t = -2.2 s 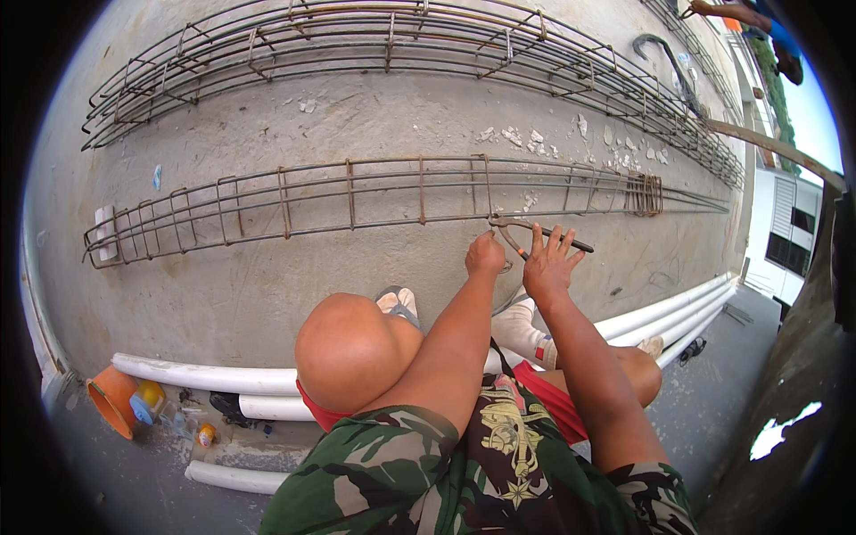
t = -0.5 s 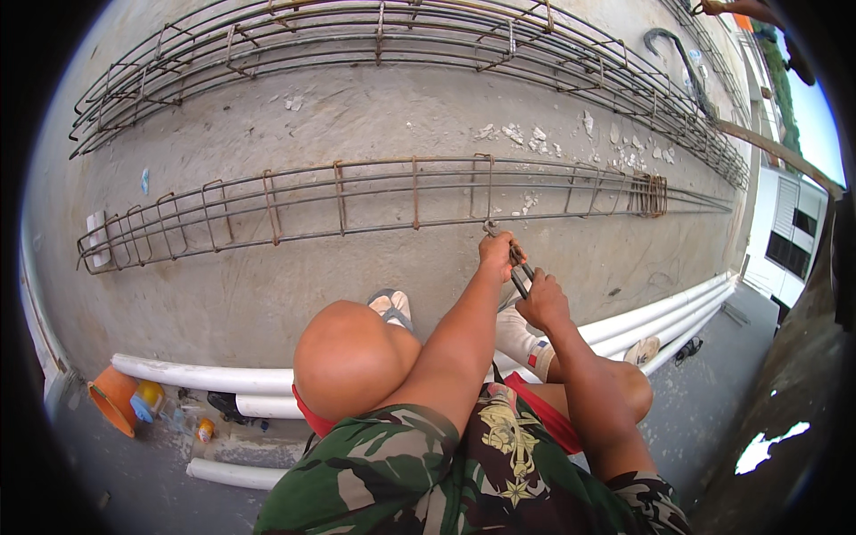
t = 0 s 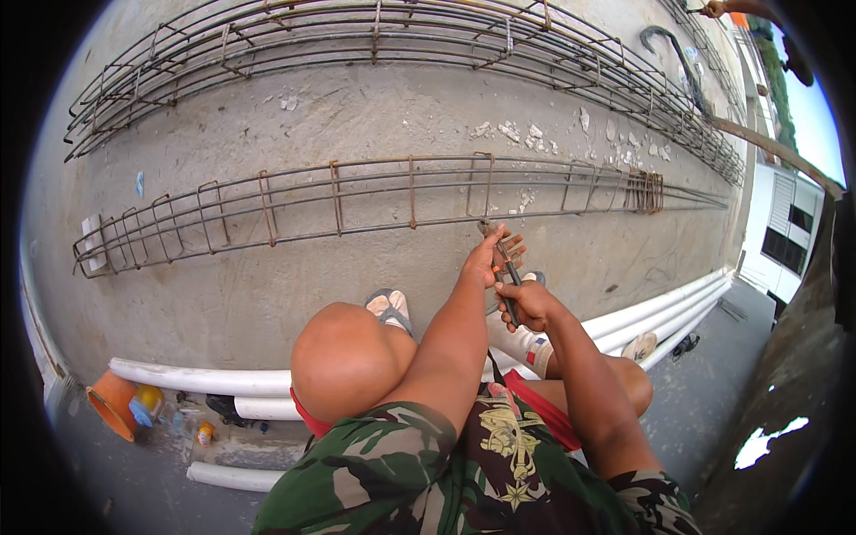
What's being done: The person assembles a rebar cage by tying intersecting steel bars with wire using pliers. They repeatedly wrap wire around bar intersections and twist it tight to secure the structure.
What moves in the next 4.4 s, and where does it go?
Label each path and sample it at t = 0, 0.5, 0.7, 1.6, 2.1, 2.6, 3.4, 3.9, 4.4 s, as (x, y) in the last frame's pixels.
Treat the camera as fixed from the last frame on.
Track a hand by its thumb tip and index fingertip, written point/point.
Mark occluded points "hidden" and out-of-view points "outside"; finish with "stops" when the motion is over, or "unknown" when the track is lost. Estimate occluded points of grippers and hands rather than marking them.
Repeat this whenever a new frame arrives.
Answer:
black-handled tying pliers: (506, 266) (503, 262) (490, 266) (491, 270) (497, 271) (491, 276) (532, 270) (620, 299) (659, 287)
small coil of tie wire: hidden hidden hidden hidden hidden hidden (484, 237) (487, 263) (416, 245)
left hand: (500, 222)/(504, 233) (505, 218)/(507, 233) (494, 218)/(502, 240) (501, 230)/(501, 238) (506, 234)/(504, 238) (504, 227)/(506, 239) (489, 246)/(485, 247) (504, 229)/(499, 230) (430, 208)/(428, 206)
right hand: (496, 284)/(499, 299) (520, 282)/(529, 277) (511, 287)/(517, 291) (496, 299)/(519, 285) (508, 290)/(522, 289) (497, 282)/(493, 296) (548, 290)/(547, 275) (595, 313)/(599, 312) (571, 207)/(575, 203)

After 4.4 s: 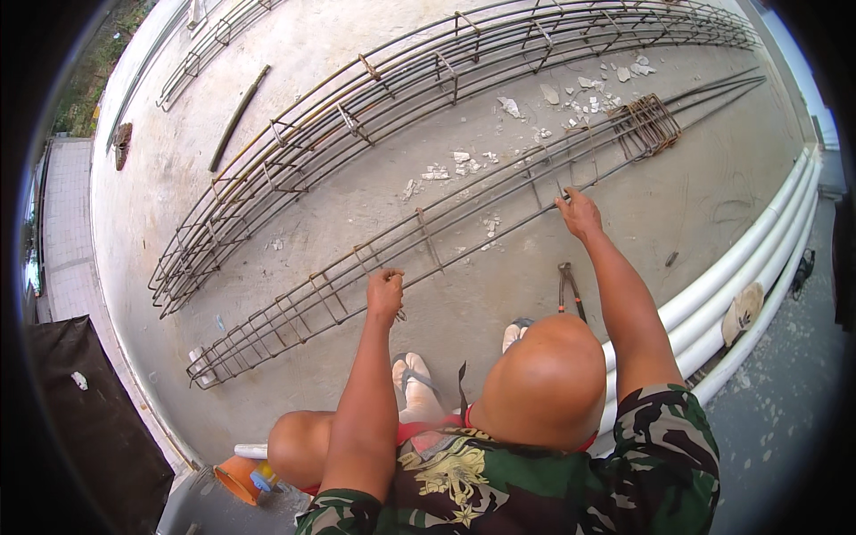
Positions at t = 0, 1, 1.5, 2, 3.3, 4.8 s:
small coil of tie wire: (400, 312) (442, 288) (462, 251) (491, 284) (500, 277) (517, 274)
square steel stirrup: (546, 177) (480, 210) stops
left hand: (397, 277)/(402, 274) (425, 262)/(432, 268) (452, 229)/(456, 231) (441, 245)/(447, 251) (485, 279)/(480, 287) (483, 221)/(480, 224)
right hand: (559, 201)/(567, 193) (492, 231)/(503, 216) (477, 251)/(490, 218) (508, 302)/(494, 278) (513, 276)/(511, 278) (503, 236)/(497, 238)

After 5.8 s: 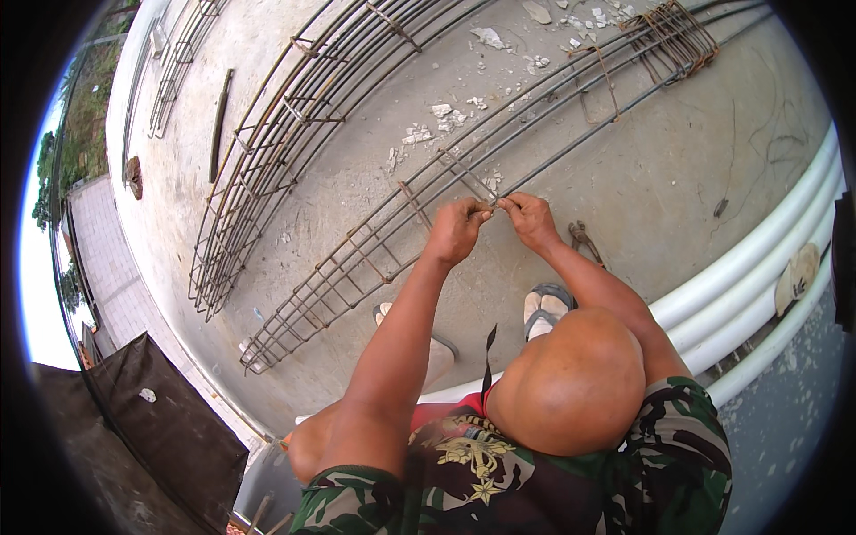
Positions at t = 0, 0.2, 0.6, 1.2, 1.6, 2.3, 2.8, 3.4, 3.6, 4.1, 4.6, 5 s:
black-handled tying pliers: (584, 246) (584, 246) (584, 246) (584, 246) (584, 246) (584, 246) (584, 246) (584, 246) (584, 246) (584, 246) (574, 257) (598, 258)
small coil of tie wire: (492, 205) (491, 205) (488, 209) (495, 202) (487, 210) (494, 202) (498, 207) (519, 240) (511, 228) (520, 233) (514, 240) (514, 240)
left hand: (487, 214)/(486, 213) (487, 225)/(487, 220) (493, 224)/(490, 218) (494, 212)/(486, 209) (487, 202)/(490, 201) (483, 200)/(476, 182) (500, 187)/(496, 197) (505, 190)/(499, 200) (503, 190)/(499, 199) (503, 193)/(499, 200) (472, 200)/(472, 197) (397, 202)/(401, 204)
right hand: (502, 201)/(505, 205) (502, 202)/(505, 202) (499, 206)/(506, 206) (503, 206)/(509, 208) (504, 206)/(510, 209) (491, 212)/(509, 211) (494, 209)/(505, 211) (508, 214)/(511, 217) (512, 228)/(517, 223) (515, 210)/(519, 223) (571, 270)/(598, 248) (599, 270)/(608, 259)

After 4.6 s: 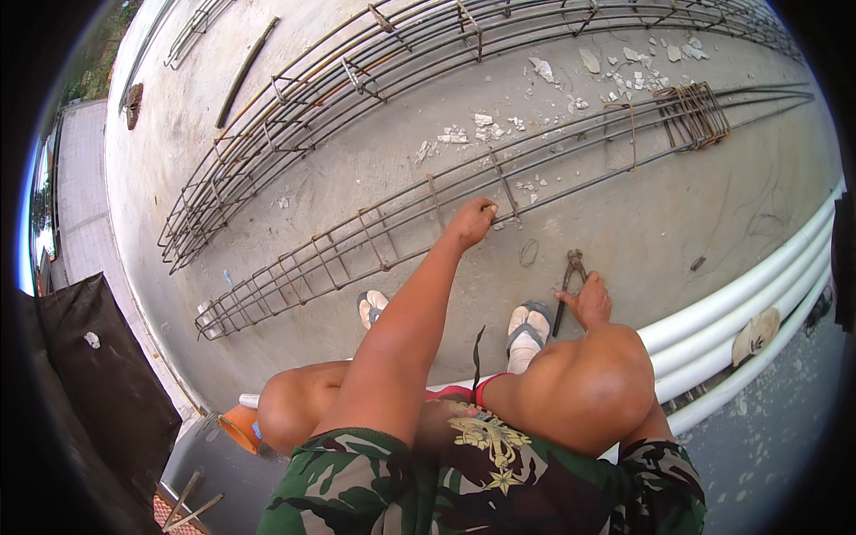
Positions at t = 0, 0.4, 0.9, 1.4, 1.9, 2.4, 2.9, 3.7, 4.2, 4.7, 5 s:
black-handled tying pliers: (572, 281) (591, 286) (614, 250) (574, 244) (568, 243) (566, 246) (543, 268) (542, 273) (576, 244) (553, 266) (570, 244)
small coil of tie wire: (528, 251) (528, 251) (536, 251) (546, 250) (548, 250) (549, 252) (537, 244) (538, 245) (559, 237) (539, 241) (551, 231)
left hand: (493, 207)/(491, 206) (424, 190)/(424, 193) (545, 234)/(536, 248) (555, 243)/(549, 245) (553, 244)/(548, 245) (533, 195)/(522, 201) (540, 201)/(535, 206) stops
right hand: (562, 293)/(590, 279) (584, 300)/(594, 291) (618, 268)/(612, 249) (580, 265)/(587, 234) (573, 264)/(583, 237) (575, 258)/(582, 255) (525, 281)/(537, 284) (534, 274)/(531, 282) (584, 270)/(589, 245) (541, 291)/(554, 287) (581, 256)/(585, 235)

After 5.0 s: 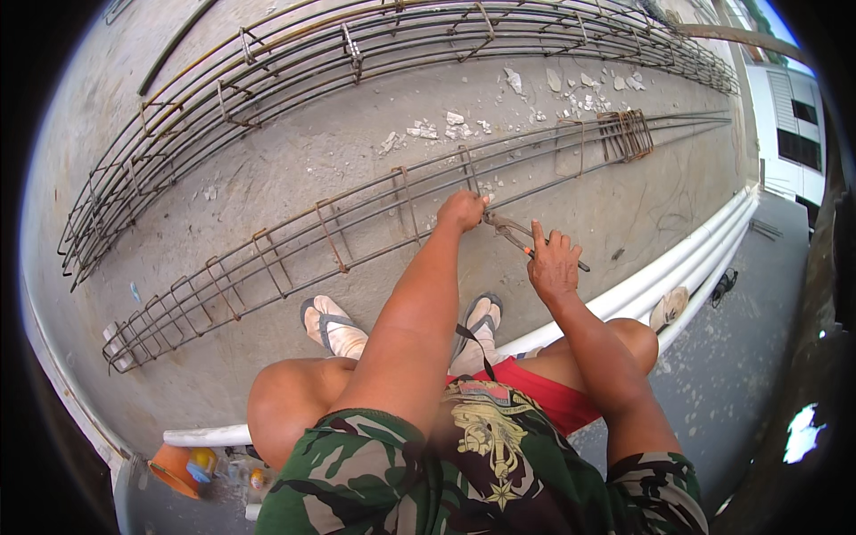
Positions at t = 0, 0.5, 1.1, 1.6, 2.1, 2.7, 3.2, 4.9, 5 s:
black-handled tying pliers: (526, 239) (523, 235) (516, 268) (530, 252) (523, 269) (530, 258) (514, 232) hidden hidden
small coil of tie wire: (506, 229) (512, 213) (514, 232) (490, 221) (482, 230) (498, 217) (486, 213) (407, 237) (394, 242)
left hand: (486, 200)/(477, 208) (483, 201)/(475, 209) (502, 241)/(506, 220) (524, 246)/(528, 239) (521, 257)/(527, 247) (496, 221)/(492, 194) (490, 198)/(499, 185) (188, 291)/(173, 280) (201, 286)/(188, 277)
right hand: (534, 250)/(540, 232) (533, 245)/(540, 239) (500, 273)/(508, 281) (544, 262)/(549, 245) (523, 282)/(521, 288) (542, 277)/(536, 290) (548, 260)/(528, 269) (367, 240)/(381, 200) (370, 255)/(379, 198)

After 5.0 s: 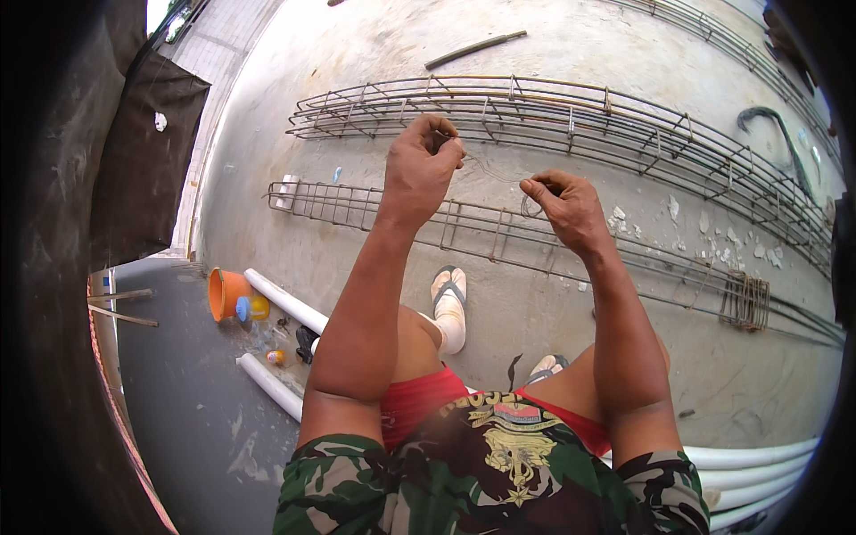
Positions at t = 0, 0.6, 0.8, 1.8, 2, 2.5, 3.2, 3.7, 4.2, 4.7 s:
small coil of tie wire: (531, 203) (525, 187) (521, 181) (548, 232) (545, 299) (517, 270) (512, 253) stops
left hand: (457, 140)/(454, 135) (512, 162)/(500, 166) (498, 147)/(491, 160) (487, 186)/(486, 186) (503, 207)/(506, 207) (514, 226)/(520, 225) (512, 226)/(513, 224) (512, 221)/(512, 222) (515, 215)/(514, 218) (515, 214)/(514, 217)
right hand: (518, 190)/(536, 179) (536, 196)/(534, 185) (531, 190)/(528, 188) (549, 226)/(544, 224) (540, 264)/(535, 260) (523, 242)/(523, 243) (514, 232)/(512, 232) (509, 226)/(508, 232) stops

